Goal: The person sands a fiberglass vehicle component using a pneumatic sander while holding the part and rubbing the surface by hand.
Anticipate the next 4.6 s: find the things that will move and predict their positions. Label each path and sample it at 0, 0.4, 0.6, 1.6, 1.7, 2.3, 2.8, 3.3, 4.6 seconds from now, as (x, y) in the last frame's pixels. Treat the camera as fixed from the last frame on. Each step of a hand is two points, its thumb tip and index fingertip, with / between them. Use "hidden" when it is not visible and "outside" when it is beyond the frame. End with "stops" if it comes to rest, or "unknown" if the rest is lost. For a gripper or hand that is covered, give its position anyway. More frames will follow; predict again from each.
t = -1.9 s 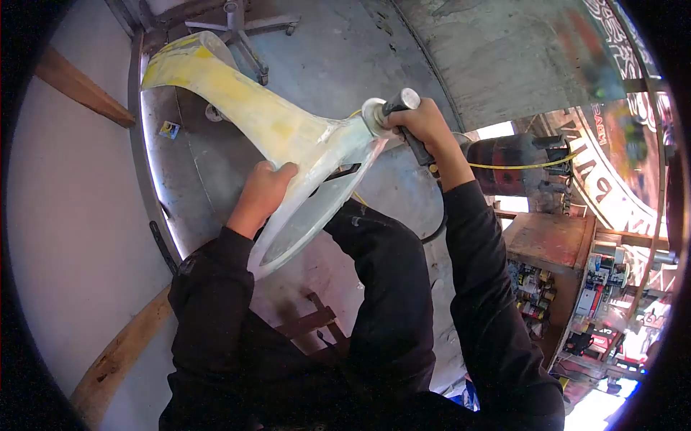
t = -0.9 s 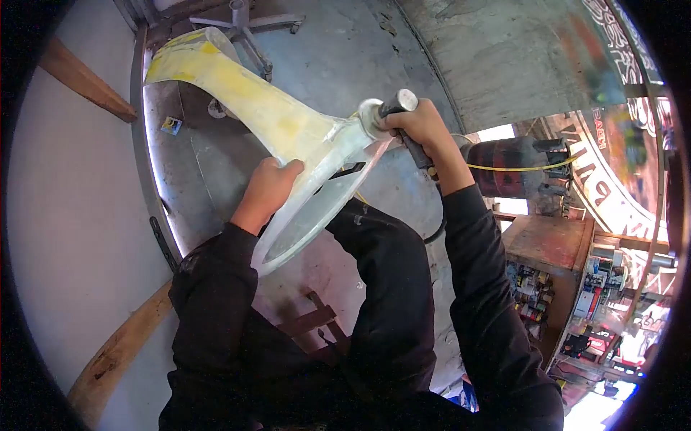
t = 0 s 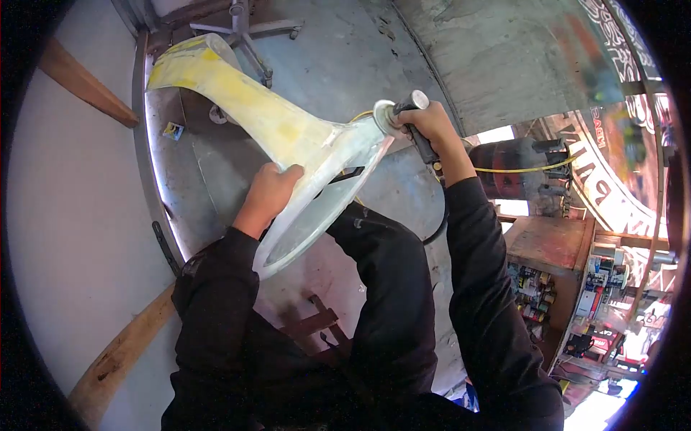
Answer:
pneumatic sander: (403, 111) (398, 118) (406, 111) (381, 129) (383, 131) (397, 116) (412, 113) (400, 119) (395, 122)
right hand: (398, 120)/(404, 120) (393, 128)/(398, 129) (401, 117)/(406, 121) (379, 143)/(384, 136) (379, 143)/(385, 136) (393, 126)/(398, 124) (406, 119)/(410, 121) (396, 130)/(402, 130) (390, 133)/(397, 131)

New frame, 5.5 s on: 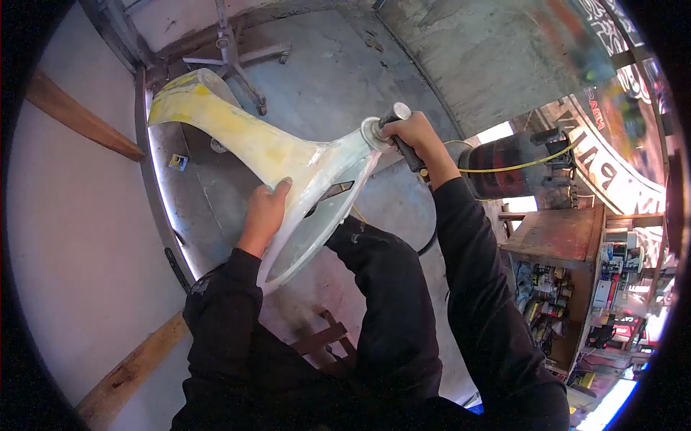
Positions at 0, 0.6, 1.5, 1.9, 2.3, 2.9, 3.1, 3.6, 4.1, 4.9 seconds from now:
pneumatic sander: (388, 124) (391, 122) (400, 120) (382, 126) (383, 123) (373, 127) (364, 136) (369, 129) (374, 135) (361, 145)
right hand: (382, 130)/(389, 130) (385, 129)/(392, 130) (395, 124)/(398, 126) (379, 135)/(383, 132) (381, 133)/(387, 131) (373, 138)/(378, 132) (364, 150)/(369, 144) (367, 141)/(372, 137) (371, 148)/(378, 145) (358, 158)/(366, 151)

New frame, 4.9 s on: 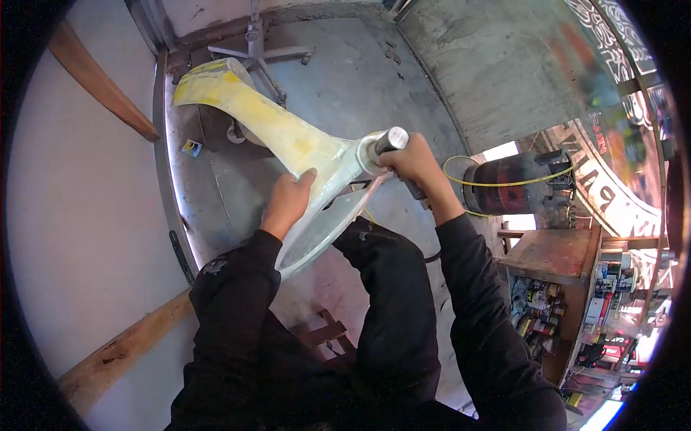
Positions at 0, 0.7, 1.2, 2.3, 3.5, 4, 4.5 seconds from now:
pneumatic sander: (384, 145) (359, 174) (363, 168) (345, 188) (371, 158) (389, 137) (380, 148)
left hand: (313, 169)/(300, 186) (313, 169)/(301, 187) (314, 167)/(301, 186) (304, 157)/(306, 175) stops
right hand: (381, 157)/(388, 152) (358, 190)/(362, 172) (361, 181)/(367, 167) (343, 202)/(349, 180) (368, 172)/(375, 161) (386, 151)/(396, 149) (376, 163)/(386, 155)

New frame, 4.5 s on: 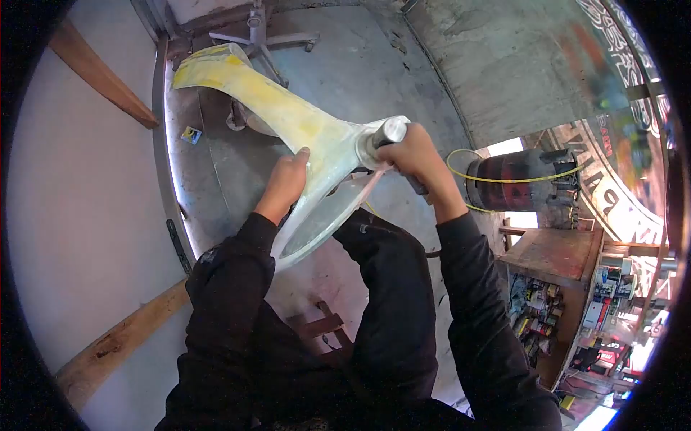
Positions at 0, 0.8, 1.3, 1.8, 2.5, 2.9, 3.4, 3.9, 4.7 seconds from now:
pneumatic sander: (383, 138) (392, 127) (364, 158) (374, 146) (356, 170) (398, 128) (394, 136) (383, 144) (382, 146)
right hand: (379, 154)/(390, 145) (388, 140)/(398, 139) (361, 173)/(370, 160) (372, 160)/(379, 150) (356, 185)/(361, 165) (393, 141)/(400, 139) (389, 152)/(396, 146) (380, 158)/(387, 146) (376, 158)/(384, 144)

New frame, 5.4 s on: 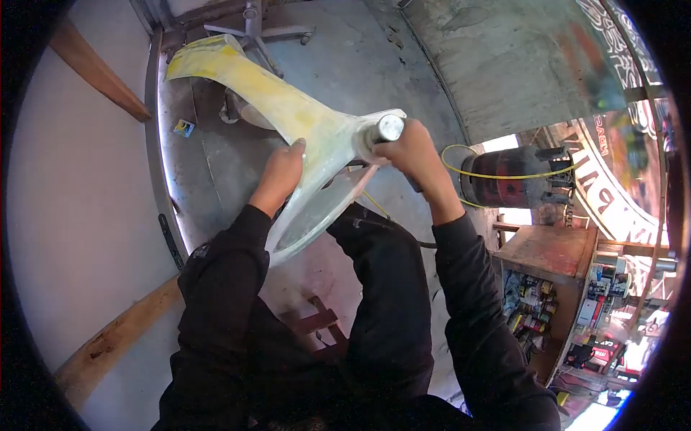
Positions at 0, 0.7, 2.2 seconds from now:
yellow and white fiberglass body panel: (310, 124) (310, 123) (328, 122)
pneumatic sander: (380, 135) (374, 140) (411, 129)
left hand: (301, 139)/(301, 156) (301, 138)/(301, 156) (355, 197)/(354, 149)
right hand: (378, 147)/(386, 136) (374, 153)/(380, 137) (405, 134)/(418, 124)

